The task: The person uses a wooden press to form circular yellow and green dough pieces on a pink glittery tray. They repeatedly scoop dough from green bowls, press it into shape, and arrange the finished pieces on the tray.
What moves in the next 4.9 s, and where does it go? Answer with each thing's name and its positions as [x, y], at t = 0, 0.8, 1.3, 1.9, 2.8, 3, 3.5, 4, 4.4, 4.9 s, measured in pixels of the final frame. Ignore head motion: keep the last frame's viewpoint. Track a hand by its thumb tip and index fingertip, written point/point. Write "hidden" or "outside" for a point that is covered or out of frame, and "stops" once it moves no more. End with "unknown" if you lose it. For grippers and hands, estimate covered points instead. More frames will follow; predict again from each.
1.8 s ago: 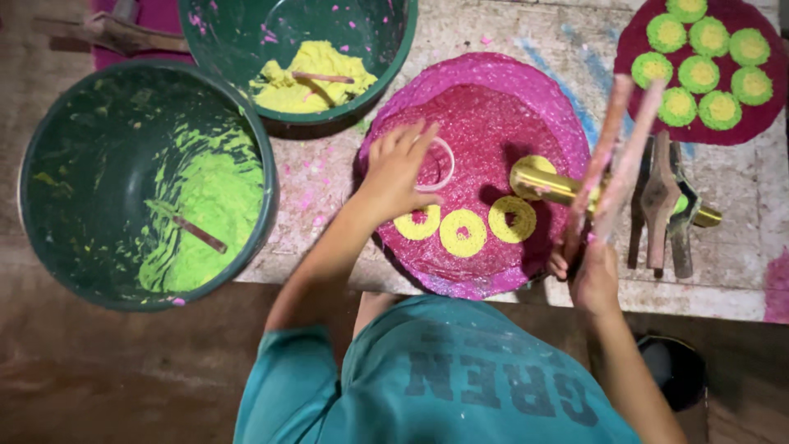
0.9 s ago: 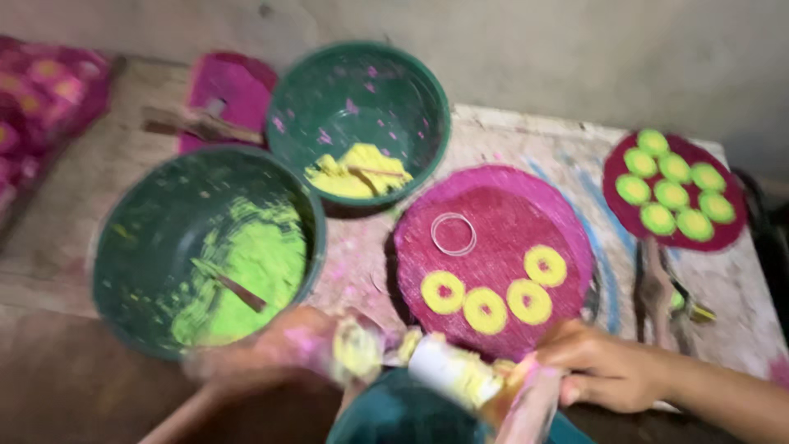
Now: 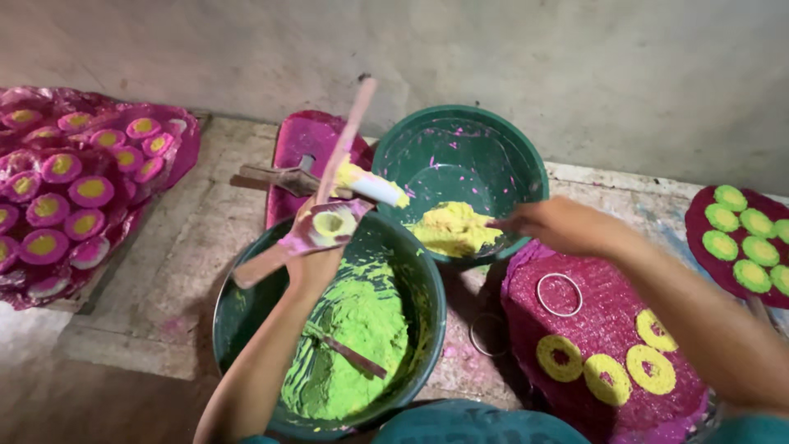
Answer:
wooden dough press with brass nozzle (yellow dough): [333, 207] [403, 238] [383, 231] [399, 229] [433, 273] [435, 280] [391, 231] [372, 190] [443, 240] [569, 372]
wooden-handled spatula with yellow dough: [491, 224] [462, 239] [456, 261] [458, 273] [537, 279] [536, 293] [463, 293] [458, 272] [472, 260] [491, 245]
left hand: [359, 222]/[341, 202] [421, 253]/[404, 217] [404, 251]/[383, 226] [418, 248]/[410, 224] [450, 298]/[444, 272] [446, 298]/[439, 259] [415, 248]/[397, 216] [348, 208]/[358, 187] [436, 283]/[446, 268] [544, 352]/[552, 349]
right hand: [523, 232]/[500, 223] [550, 289]/[505, 247] [508, 305]/[487, 264] [493, 305]/[478, 275] [531, 300]/[504, 278] [517, 311]/[497, 291] [487, 311]/[469, 279] [486, 282]/[472, 257] [509, 228]/[514, 177] [642, 401]/[635, 384]

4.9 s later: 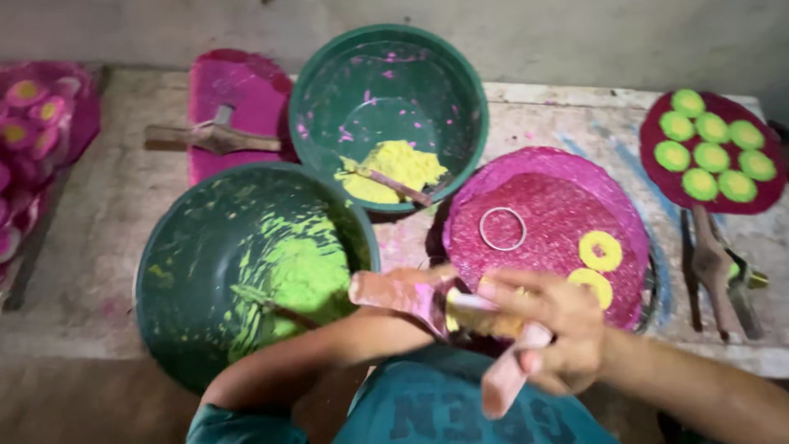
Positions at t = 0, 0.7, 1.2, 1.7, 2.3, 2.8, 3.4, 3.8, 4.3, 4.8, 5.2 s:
wooden dough press with brass nozzle (yellow dough): [469, 314] [620, 302] [668, 308] [665, 311] [562, 310] [554, 289] [536, 282] [522, 273] [607, 281] [703, 306] [708, 318]
thin white ring mould: [503, 228] [503, 228] [503, 228] [502, 285] [506, 292] [506, 292] [506, 292] [506, 292] [506, 292] [522, 286] [542, 278]
left hand: [458, 295]/[469, 291] [490, 231]/[484, 199] [467, 295]/[458, 264] [496, 323]/[499, 316] [463, 237]/[509, 225] [470, 233]/[479, 222] [455, 227]/[467, 227] [438, 208]/[457, 214] [517, 260]/[521, 229] [511, 318]/[516, 255] [536, 305]/[548, 248]
right hand: [520, 339]/[502, 326] [617, 387]/[604, 329] [656, 380]/[620, 341] [651, 380]/[616, 337] [627, 354]/[570, 383] [607, 306]/[588, 347] [579, 298]/[585, 337] [559, 293]/[562, 324] [658, 303]/[647, 338] [773, 352]/[669, 328] [775, 374]/[671, 357]

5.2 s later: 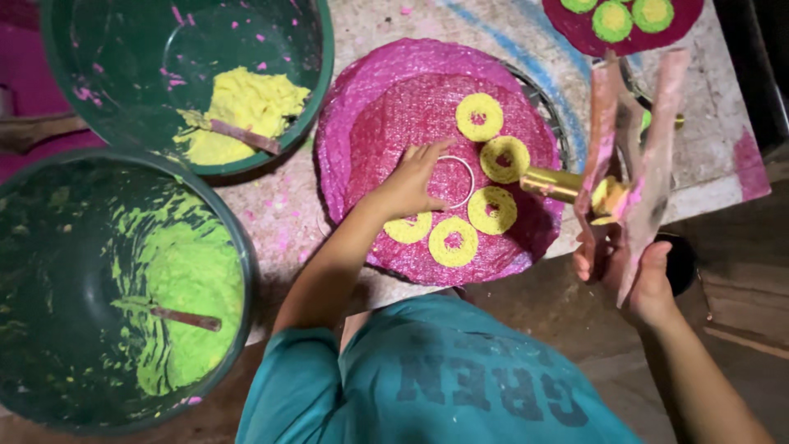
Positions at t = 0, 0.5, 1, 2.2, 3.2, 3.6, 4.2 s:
wooden dough press with brass nozzle (yellow dough): [619, 191] [495, 168] [474, 163] [612, 110] [386, 402] outside [32, 143]
thin white ring mould: [448, 183] [448, 184] [448, 184] [450, 180] [382, 147] stops
left hand: [448, 210]/[452, 140] [372, 87]/[409, 102] [358, 100]/[388, 116] [449, 211]/[450, 140] [404, 430]/[428, 372] outside/[307, 416] [94, 196]/[118, 183]
right hand: [675, 248]/[583, 234] [540, 177]/[535, 224] [512, 168]/[530, 205] [663, 155]/[607, 179] [461, 416]/[457, 326] outside/[413, 418] [121, 88]/[100, 48]

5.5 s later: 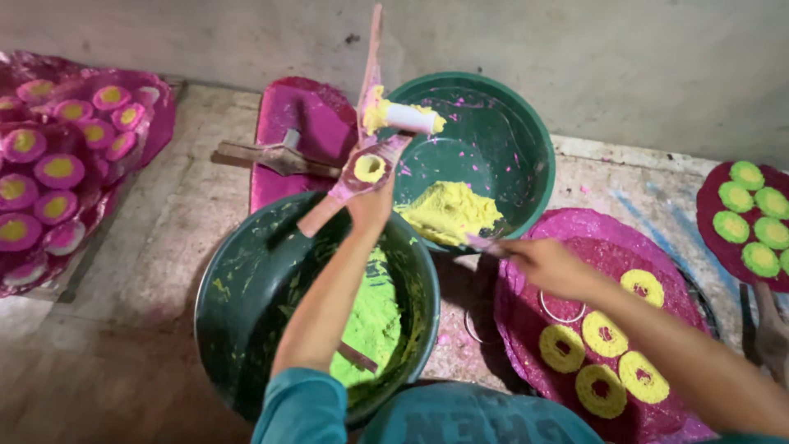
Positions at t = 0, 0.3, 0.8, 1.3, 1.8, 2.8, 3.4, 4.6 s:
wooden dough press with brass nozzle (yellow dough): [370, 150] [435, 236] [454, 277] [449, 270] [486, 307] [445, 271] [416, 226] [638, 416]
wooden-handled spatula with yellow dough: [487, 244] [563, 249] [617, 325] [647, 316] [644, 345] [608, 320] [526, 270] [511, 219]
left hand: [397, 164]/[380, 147] [459, 254]/[454, 213] [479, 300]/[473, 272] [476, 297]/[475, 273] [510, 322]/[506, 293] [469, 290]/[457, 261] [443, 249]/[424, 215] [612, 415]/[599, 386]
right hand: [511, 256]/[494, 241] [601, 265]/[580, 249] [660, 364]/[617, 330] [693, 360]/[652, 328] [673, 380]/[631, 347] [660, 356]/[632, 326] [546, 304]/[530, 269] outside

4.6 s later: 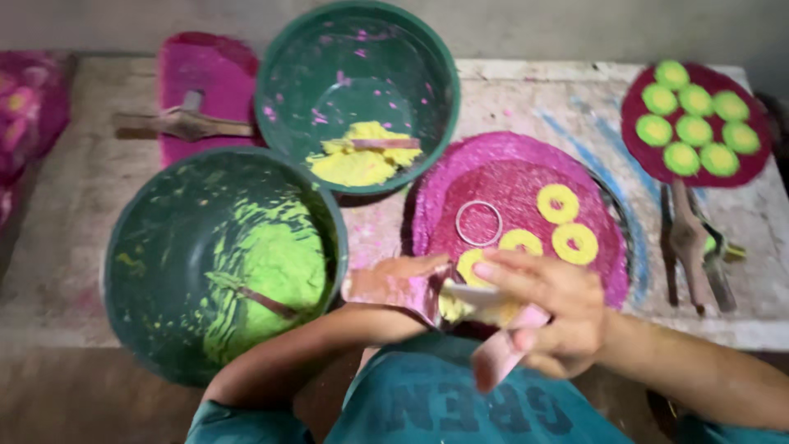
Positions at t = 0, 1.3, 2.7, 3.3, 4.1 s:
wooden dough press with brass nozzle (yellow dough): [462, 306] [625, 258] [512, 236] [504, 234] [562, 258]
round pink glittery tray: [520, 234] [497, 240] [504, 241] stops
left hand: [460, 312]/[456, 290] [453, 276]/[448, 251] [425, 184]/[439, 170] [417, 185]/[437, 180] [464, 216]/[481, 196]
right hand: [517, 329]/[510, 313] [615, 330]/[600, 282] [564, 251]/[552, 284] [546, 252]/[548, 292] [612, 276]/[588, 307]

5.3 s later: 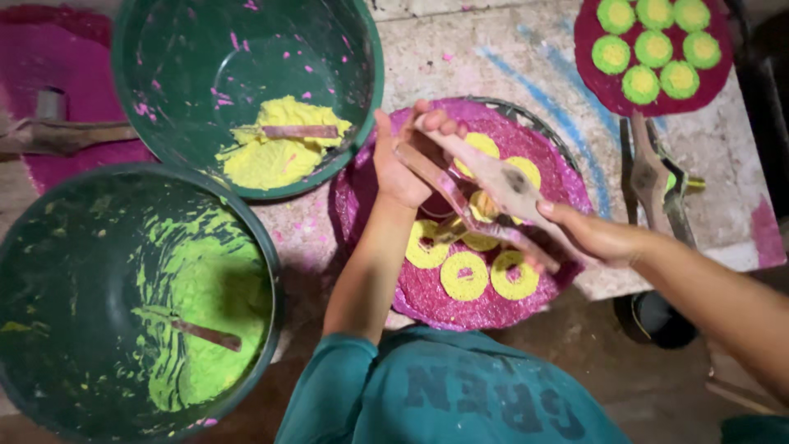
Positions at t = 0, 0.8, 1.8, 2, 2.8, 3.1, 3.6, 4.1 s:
wooden dough press with brass nozzle (yellow dough): [493, 197] [461, 147] [622, 152] [635, 182] [509, 52] [500, 53] [495, 62] [495, 62]
wooden dough press with brass nozzle (green dough): [655, 180] [655, 180] [655, 180] [655, 180] [655, 180] [655, 180] [640, 170] [496, 237]
thin white ring mould: [438, 197] [438, 197] [442, 182] [446, 181] [347, 299] hidden hidden hidden
left hand: [376, 113]/[429, 103] [361, 95]/[378, 106] [451, 210]/[433, 137] [452, 208]/[435, 138] [367, 314]/[328, 271] [350, 307]/[308, 279] [382, 254]/[370, 221] [374, 142]/[439, 133]
right hand: [543, 204]/[517, 239] [496, 166]/[504, 190] [649, 194]/[590, 200] [651, 220]/[580, 217] [510, 77]/[541, 59] [506, 83]/[525, 64] [623, 204]/[663, 191] [543, 242]/[517, 270]

